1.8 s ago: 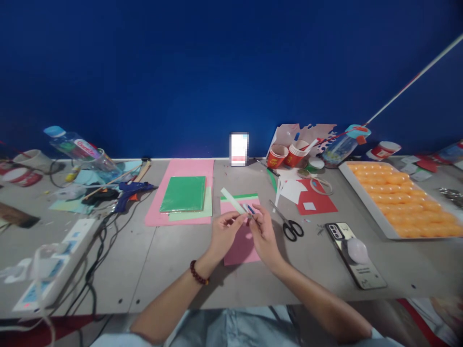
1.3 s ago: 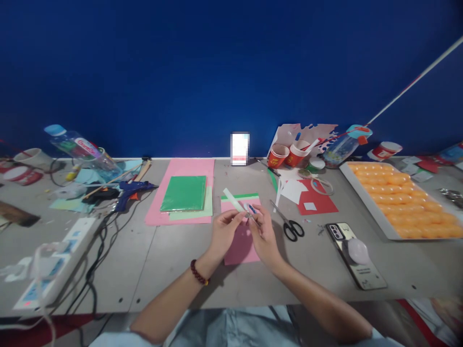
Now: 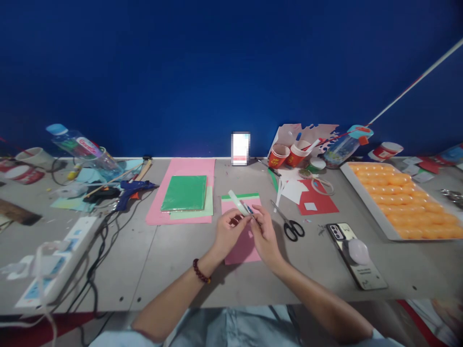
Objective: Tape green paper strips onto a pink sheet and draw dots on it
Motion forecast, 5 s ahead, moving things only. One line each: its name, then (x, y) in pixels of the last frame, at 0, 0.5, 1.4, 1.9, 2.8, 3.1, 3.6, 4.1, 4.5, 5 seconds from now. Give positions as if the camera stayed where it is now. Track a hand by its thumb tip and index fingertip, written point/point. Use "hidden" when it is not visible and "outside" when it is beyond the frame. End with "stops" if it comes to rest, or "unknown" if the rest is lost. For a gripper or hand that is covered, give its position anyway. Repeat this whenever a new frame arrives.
double-sided tape roll: (249, 213) (247, 215) (244, 228) (243, 230) (241, 233) (239, 235) (237, 233) (239, 237) stops
black-handled scissors: (289, 223) (289, 223) (289, 223) (287, 223) (279, 237) (276, 233) (274, 232) (270, 232) (267, 232) (265, 231)
left hand: (237, 221)/(235, 224) (232, 215)/(231, 221) (229, 211)/(230, 215) (232, 214)/(233, 217) (233, 214)/(230, 219) (233, 215)/(230, 220) (234, 215)/(231, 223) (235, 219)/(231, 226) stops

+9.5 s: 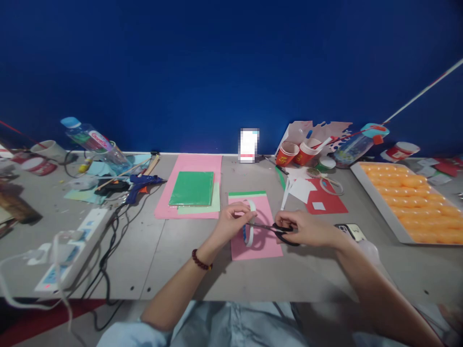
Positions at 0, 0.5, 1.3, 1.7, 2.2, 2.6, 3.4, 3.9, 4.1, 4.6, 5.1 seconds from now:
light green paper strip: (252, 206) (252, 206) (249, 208) (250, 209) (245, 204) (243, 201) (245, 194) (248, 188) (250, 190) (266, 196) (266, 208)
double-sided tape roll: (248, 234) (249, 234) (251, 237) (255, 237) (254, 227) (253, 224) (267, 175) (256, 175) stops
black-handled scissors: (273, 228) (273, 228) (280, 232) (280, 217) (291, 210) stops
left hand: (244, 216)/(238, 225) (244, 216)/(238, 225) (240, 211)/(234, 223) (240, 211)/(233, 224) (234, 207)/(232, 218) (234, 208)/(234, 218) (235, 206)/(234, 208) (240, 213)/(235, 194) (241, 214)/(239, 197) (255, 224)/(252, 228) (254, 231)/(252, 246)
right hand: (267, 240)/(271, 235) (267, 239)/(271, 235) (278, 241)/(273, 234) (270, 229)/(272, 223) (278, 219)/(287, 219) (248, 227)/(245, 227) (252, 188)/(251, 188) (239, 182)/(238, 186) (241, 184)/(234, 191) (246, 202)/(252, 210) (248, 211)/(253, 221)

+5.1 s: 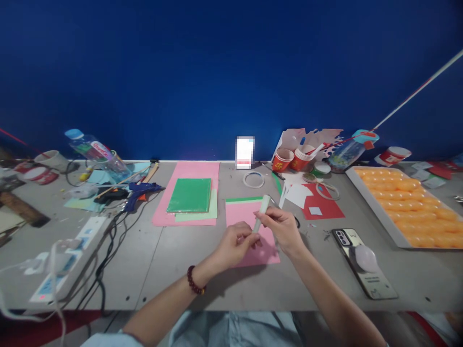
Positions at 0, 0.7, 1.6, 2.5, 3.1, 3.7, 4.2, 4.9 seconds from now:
light green paper strip: (261, 214) (259, 218) (251, 237) (251, 226) (253, 245) (255, 244) (254, 244) (250, 214)
left hand: (249, 237)/(248, 252) (236, 236)/(235, 250) (240, 224)/(238, 222) (231, 226)/(231, 229) (231, 226)/(232, 232) (231, 228)/(232, 234) (233, 229)/(233, 235) (228, 223)/(225, 227)
right hand: (244, 216)/(249, 227) (264, 204)/(261, 210) (241, 223)/(244, 214) (239, 223)/(241, 221) (240, 225)/(234, 227) (239, 226)/(234, 228) (240, 228)/(233, 229) (267, 205)/(264, 209)

